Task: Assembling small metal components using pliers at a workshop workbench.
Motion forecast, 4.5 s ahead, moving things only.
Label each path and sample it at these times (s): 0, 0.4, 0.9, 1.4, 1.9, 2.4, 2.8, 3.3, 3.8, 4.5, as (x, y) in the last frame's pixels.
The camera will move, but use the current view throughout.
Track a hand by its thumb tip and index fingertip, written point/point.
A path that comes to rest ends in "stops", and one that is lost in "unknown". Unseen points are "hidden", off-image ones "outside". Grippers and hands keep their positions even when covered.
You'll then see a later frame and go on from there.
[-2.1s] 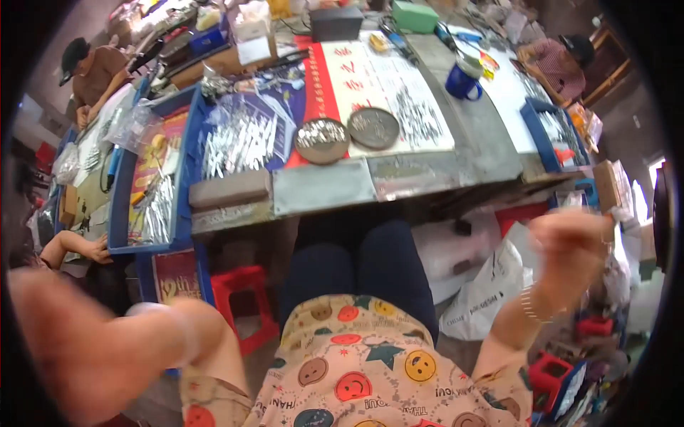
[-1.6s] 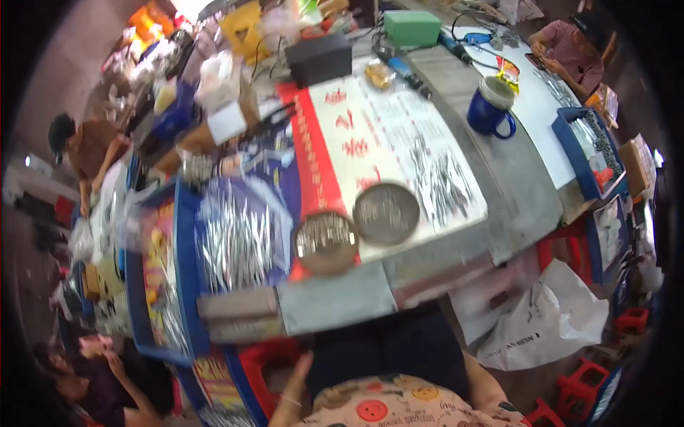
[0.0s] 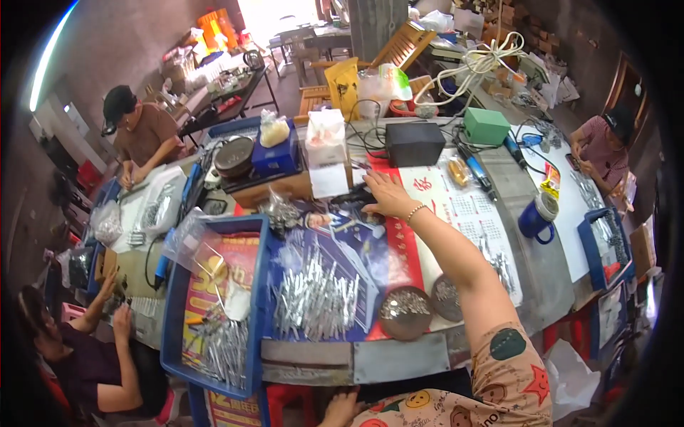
black pliers: (354, 196) (364, 205) (477, 351) (460, 367) (450, 363) (439, 371) (441, 375) (393, 367) (362, 349) (364, 358)
slim silver metal handle: hidden hidden hidden hidden hidden hidden (334, 293) (331, 345) (344, 351) (345, 354)
left hand: (364, 405)/(356, 387) (369, 408)/(363, 391) (364, 336)/(364, 329) (351, 287)/(348, 287) (351, 289)/(343, 285) (346, 286)/(341, 285) (333, 293)/(332, 292) (327, 349)/(329, 341) (341, 356)/(343, 349) (352, 357)/(352, 353)
right hand: (365, 212)/(365, 180) (377, 215)/(385, 197) (487, 375)/(466, 376) (457, 396)/(448, 396) (444, 391)/(437, 392) (435, 395)/(427, 395) (425, 400)/(420, 395) (390, 386)/(388, 381) (388, 360)/(381, 373) (386, 378)/(394, 368)

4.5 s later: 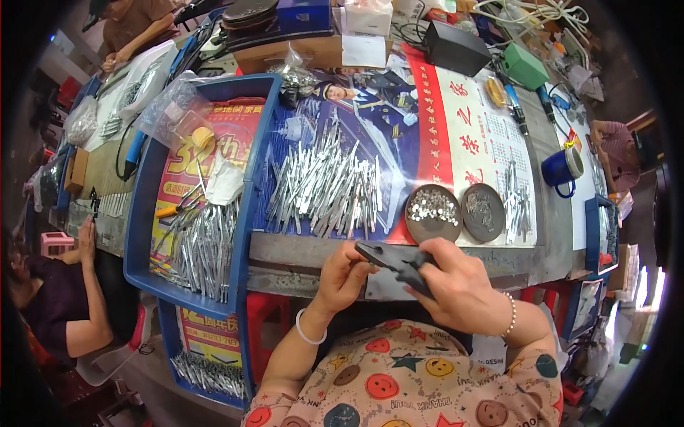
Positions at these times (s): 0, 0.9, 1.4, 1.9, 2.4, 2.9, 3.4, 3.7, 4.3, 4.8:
black pliers: (401, 264) (415, 329) (419, 336) (428, 336) (428, 343) (421, 337) (424, 340) (422, 337) (418, 341) (426, 336)
slim silver metal handle: (360, 257) (375, 313) (397, 327) (412, 324) (407, 321) (406, 322) (405, 319) (406, 321) (401, 316) hidden
left hand: (370, 263)/(369, 258) (370, 308)/(374, 312) (395, 324)/(395, 326) (410, 322)/(408, 325) (405, 320)/(402, 324) (403, 322)/(401, 325) (403, 320)/(401, 324) (403, 321)/(401, 326) (398, 319)/(396, 322) (246, 347)/(246, 347)
right hand: (415, 296)/(431, 283) (419, 360)/(421, 336) (427, 363)/(429, 342) (439, 356)/(441, 343) (439, 376)/(429, 358) (429, 360)/(436, 345) (430, 369)/(436, 353) (428, 360)/(436, 347) (430, 366)/(425, 358) (433, 357)/(424, 353)

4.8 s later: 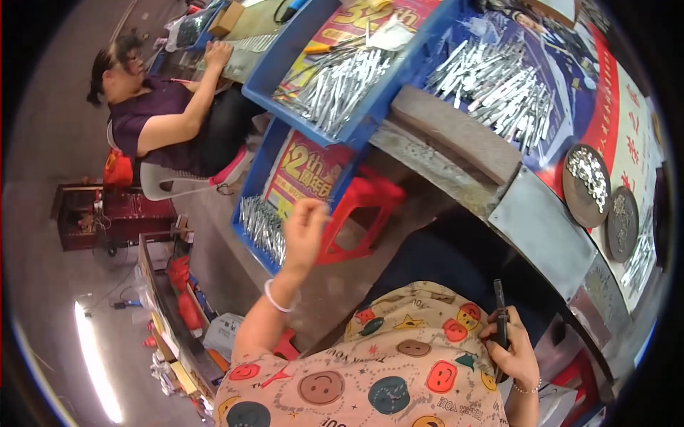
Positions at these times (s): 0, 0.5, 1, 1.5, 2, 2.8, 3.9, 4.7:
black pliers: (501, 318) (493, 318) (482, 306) (494, 308) (491, 308) (546, 257) (567, 216) (517, 299)
slim silver metal handle: hidden hidden hidden hidden hidden (518, 137) (505, 157) (514, 262)
left hand: (325, 211)/(325, 210) (269, 237)/(268, 236) (405, 202)/(412, 195) (533, 119)/(524, 110) (554, 120)/(549, 115) (517, 153)/(530, 133) (501, 158)/(505, 157) (512, 255)/(513, 260)
right hand: (490, 348)/(486, 337) (474, 343)/(474, 332) (468, 337)/(467, 322) (478, 336)/(476, 322) (478, 334)/(476, 319) (520, 287)/(527, 268) (549, 257)/(570, 237) (506, 341)/(526, 318)

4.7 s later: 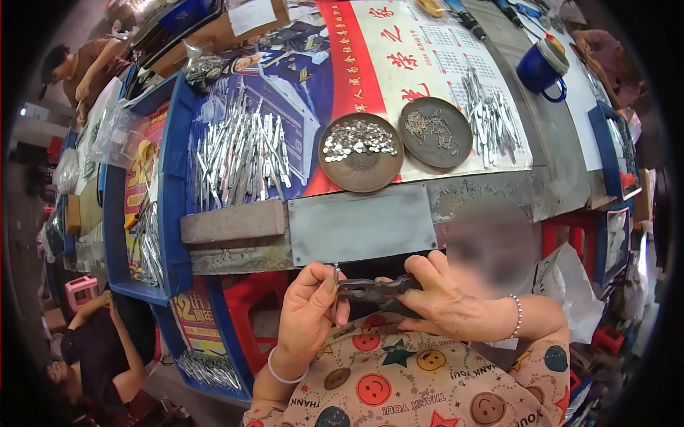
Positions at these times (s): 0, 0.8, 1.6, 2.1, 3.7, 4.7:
black pliers: (385, 290) (384, 294) (382, 295) (382, 298) (364, 312) (386, 297)
left hand: (328, 279)/(335, 280) (329, 275)/(334, 279) (331, 279)/(333, 284) (334, 284)/(336, 288) (242, 263)/(238, 252) (259, 167)/(248, 167)
right hand: (410, 323)/(406, 297) (402, 328)/(403, 302) (406, 324)/(400, 305) (409, 320)/(406, 304) (379, 336)/(386, 323) (392, 320)/(400, 307)

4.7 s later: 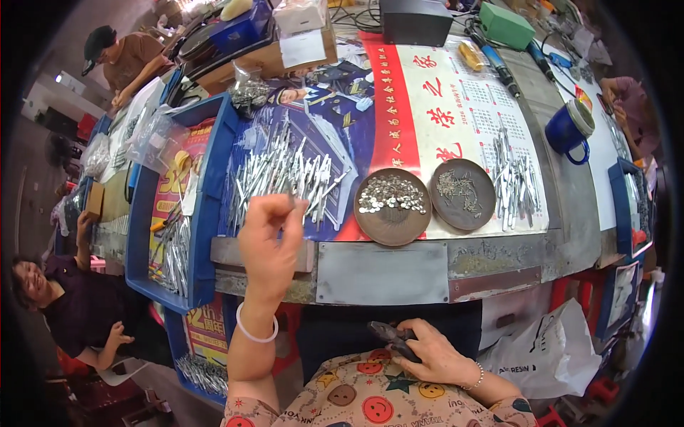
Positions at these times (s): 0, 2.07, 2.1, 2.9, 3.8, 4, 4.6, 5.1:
black pliers: (394, 339) (360, 283) (366, 287) (391, 329) (386, 329) (387, 330) (380, 342) (380, 334)
slim silver metal handle: (292, 201) (285, 259) (286, 259) (353, 315) (346, 311) (348, 313) (345, 313) (342, 314)
left hand: (300, 211)/(290, 209) (288, 270)/(291, 263) (287, 271)/(292, 265) (346, 315)/(350, 314) (341, 309)/(343, 309) (343, 313)/(345, 313) (339, 315)/(341, 315) (336, 318)/(339, 319)
right hand: (397, 361)/(406, 350) (366, 322)/(381, 306) (371, 327)/(387, 310) (412, 361)/(417, 339) (404, 360)/(401, 331) (405, 357)/(396, 324) (388, 382)/(395, 365) (399, 363)/(389, 333)

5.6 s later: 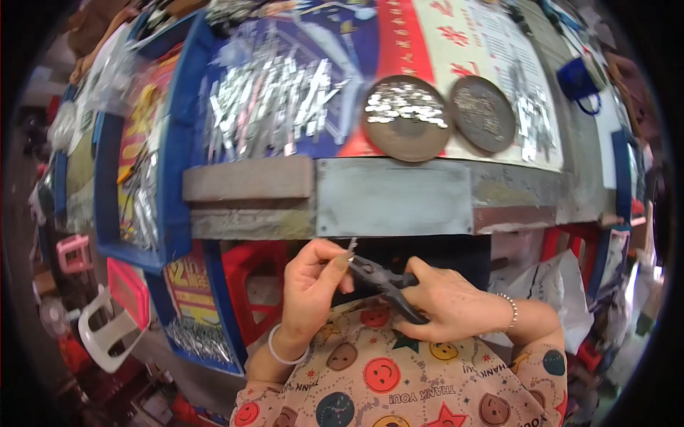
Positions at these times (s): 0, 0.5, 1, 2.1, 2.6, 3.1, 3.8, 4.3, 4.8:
black pliers: (389, 285) (384, 289) (377, 285) (409, 276) (414, 240) (362, 181) (392, 216) (403, 261) (408, 268)
slim silver metal handle: (351, 251) (207, 331) hidden hidden hidden hidden hidden hidden hidden
slim silver metal handle: hidden hidden hidden (275, 91) (304, 167) (294, 168) (306, 194) (344, 254) (364, 250)
left hand: (343, 259)/(346, 261) (208, 334)/(209, 333) (207, 347)/(204, 343) (288, 101)/(277, 106) (296, 174)/(302, 166) (303, 181)/(304, 172) (295, 203)/(305, 195) (335, 246)/(346, 248) (357, 251)/(358, 251)
right hand: (405, 331)/(393, 305) (402, 319)/(397, 304) (397, 315)/(397, 301) (418, 303)/(419, 289) (401, 275)/(419, 261) (395, 231)/(393, 204) (399, 264)/(425, 245) (424, 305)/(428, 274) (423, 302)/(425, 272)

